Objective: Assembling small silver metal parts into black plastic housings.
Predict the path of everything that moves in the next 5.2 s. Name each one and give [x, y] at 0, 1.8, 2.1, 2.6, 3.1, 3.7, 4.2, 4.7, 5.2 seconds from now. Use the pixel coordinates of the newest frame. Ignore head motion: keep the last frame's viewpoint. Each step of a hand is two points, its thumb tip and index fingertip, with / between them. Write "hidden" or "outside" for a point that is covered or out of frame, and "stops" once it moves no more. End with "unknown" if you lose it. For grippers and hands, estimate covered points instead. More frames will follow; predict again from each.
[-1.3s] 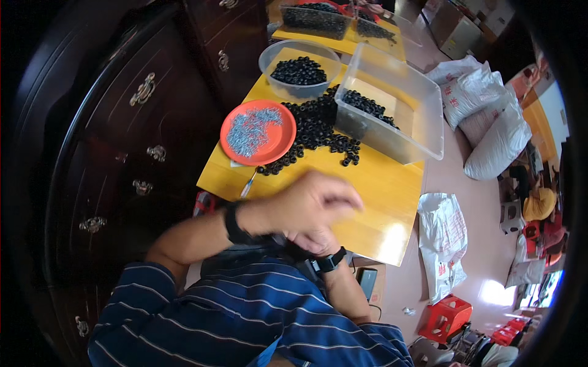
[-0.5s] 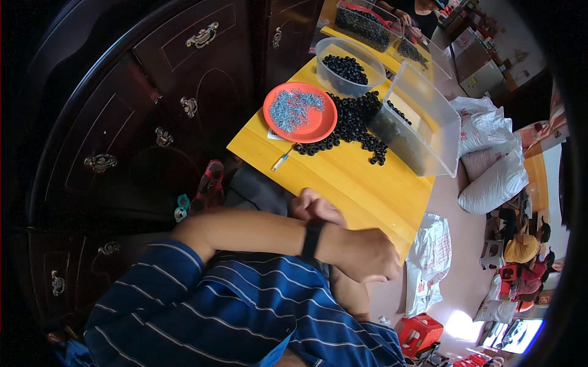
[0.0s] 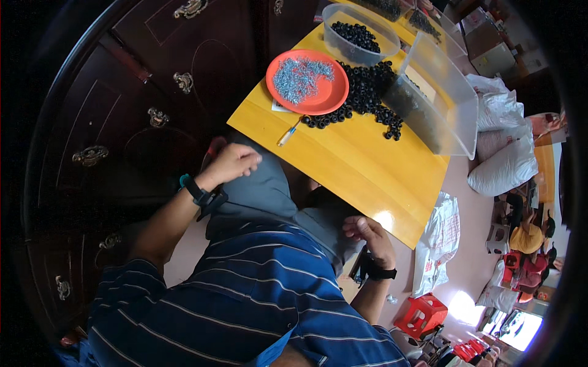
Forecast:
left hand: [259, 158]/[258, 165] [257, 133]/[267, 141] [260, 133]/[268, 141] [231, 217]/[232, 216] [234, 258]/[234, 252] [239, 250]/[235, 245] [263, 209]/[259, 202] [244, 162]/[242, 165] [263, 142]/[261, 138]
right hand: [355, 225]/[346, 223] [380, 211]/[370, 207] [383, 206]/[371, 202] [389, 198]/[379, 195] [396, 196]/[384, 192] [389, 193]/[371, 184] [382, 183]/[369, 178] [382, 189]/[371, 183] [374, 242]/[385, 232]

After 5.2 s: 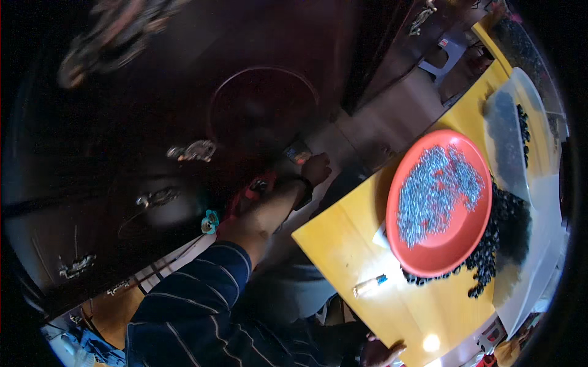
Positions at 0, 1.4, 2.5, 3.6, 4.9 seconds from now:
left hand: [332, 172]/[331, 165] [330, 188]/[327, 184] [257, 246]/[259, 244] [294, 325]/[296, 323] [361, 362]/[365, 360]
right hand: [383, 352]/[399, 340] [398, 345]/[397, 325] [387, 320]/[386, 306] [396, 358]/[392, 353] [392, 362]/[398, 353]

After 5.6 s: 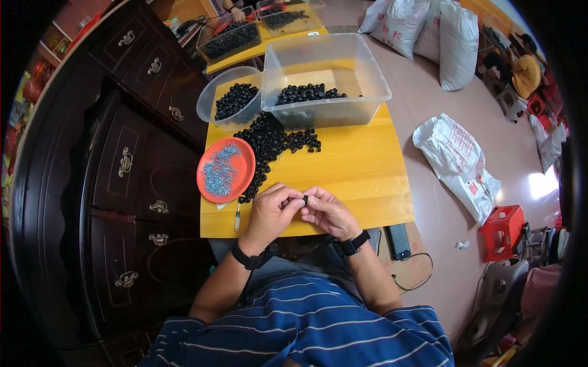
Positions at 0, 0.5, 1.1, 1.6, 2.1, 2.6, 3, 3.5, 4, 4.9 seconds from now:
black plastic housing: [305, 199] [313, 204] [313, 195] [316, 194] [309, 200] [306, 201] [305, 201] [303, 203] [301, 211] [302, 210]
left hand: [299, 201]/[298, 197] [310, 199]/[309, 192] [311, 155]/[310, 149] [293, 178]/[293, 173] [293, 201]/[293, 196] [300, 205]/[299, 200] [300, 205]/[298, 201] [300, 208]/[296, 205] [302, 216]/[300, 203] [301, 215]/[299, 208]

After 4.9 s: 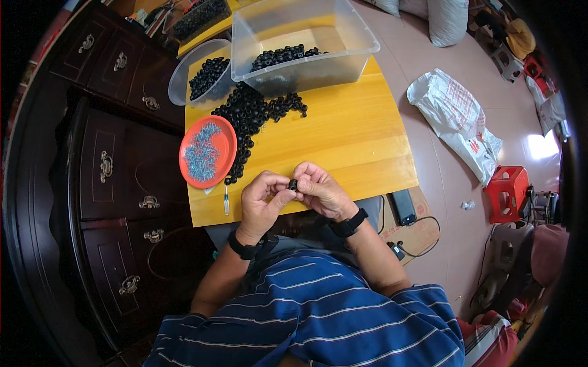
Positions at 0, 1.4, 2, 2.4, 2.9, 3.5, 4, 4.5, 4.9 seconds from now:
right hand: [302, 180]/[301, 177] [295, 179]/[296, 175] [296, 183]/[297, 178] [298, 173]/[287, 183] [301, 171]/[285, 179] [302, 174]/[286, 179] [298, 176]/[284, 183] [297, 180]/[286, 186] [295, 182]/[288, 190]

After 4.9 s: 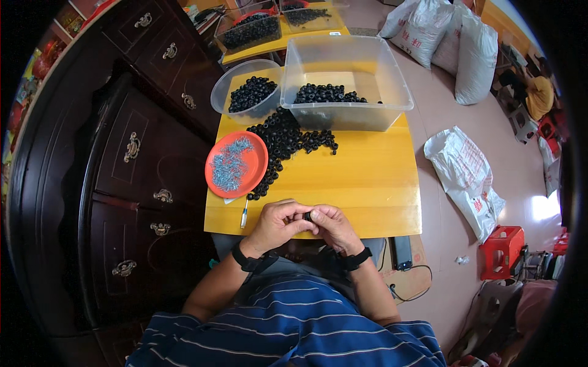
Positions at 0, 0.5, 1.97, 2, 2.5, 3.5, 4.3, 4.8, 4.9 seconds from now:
black plastic housing: [308, 217] [307, 208] [311, 207] [311, 207] [306, 206] [300, 208] [304, 206] stops
left hand: [310, 224]/[312, 210] [310, 216]/[309, 205] [309, 213]/[314, 198] [309, 213]/[314, 198] [307, 211]/[311, 198] [300, 215]/[303, 201] [300, 214]/[299, 205] [298, 209]/[294, 204] [297, 208]/[294, 204]
right hand: [314, 211]/[306, 217] [320, 204]/[309, 216] [321, 200]/[303, 204] [321, 200]/[303, 204] [316, 201]/[302, 204] [309, 201]/[299, 208] [307, 206]/[305, 201] stops

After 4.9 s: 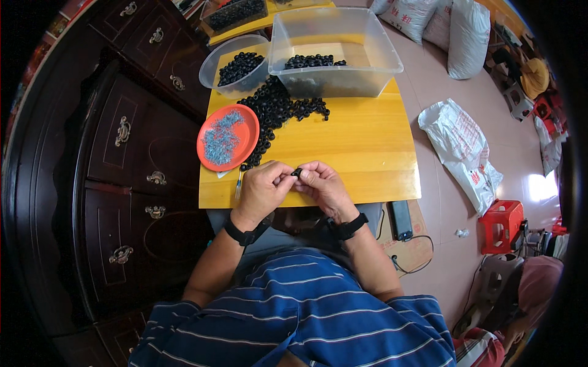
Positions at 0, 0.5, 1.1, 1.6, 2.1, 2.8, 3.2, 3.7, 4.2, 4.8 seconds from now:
black plastic housing: [297, 172] [301, 177] [300, 185] [303, 187] [308, 187] [305, 186] [304, 189] [294, 195] [285, 195] hidden
left hand: [292, 177]/[288, 172] [297, 183]/[294, 177] [300, 196]/[306, 179] [306, 197]/[308, 184] [308, 198]/[312, 181] [307, 196]/[308, 183] [307, 199]/[309, 185] [300, 204]/[299, 192] [290, 204]/[288, 194] [250, 138]/[251, 132]
right hand: [305, 170]/[304, 169] [309, 174]/[307, 172] [308, 180]/[310, 178] [311, 182]/[313, 180] [317, 182]/[318, 181] [313, 182]/[316, 181] [312, 185]/[315, 184] [303, 193]/[308, 191] [292, 191]/[296, 188] [312, 170]/[308, 168]

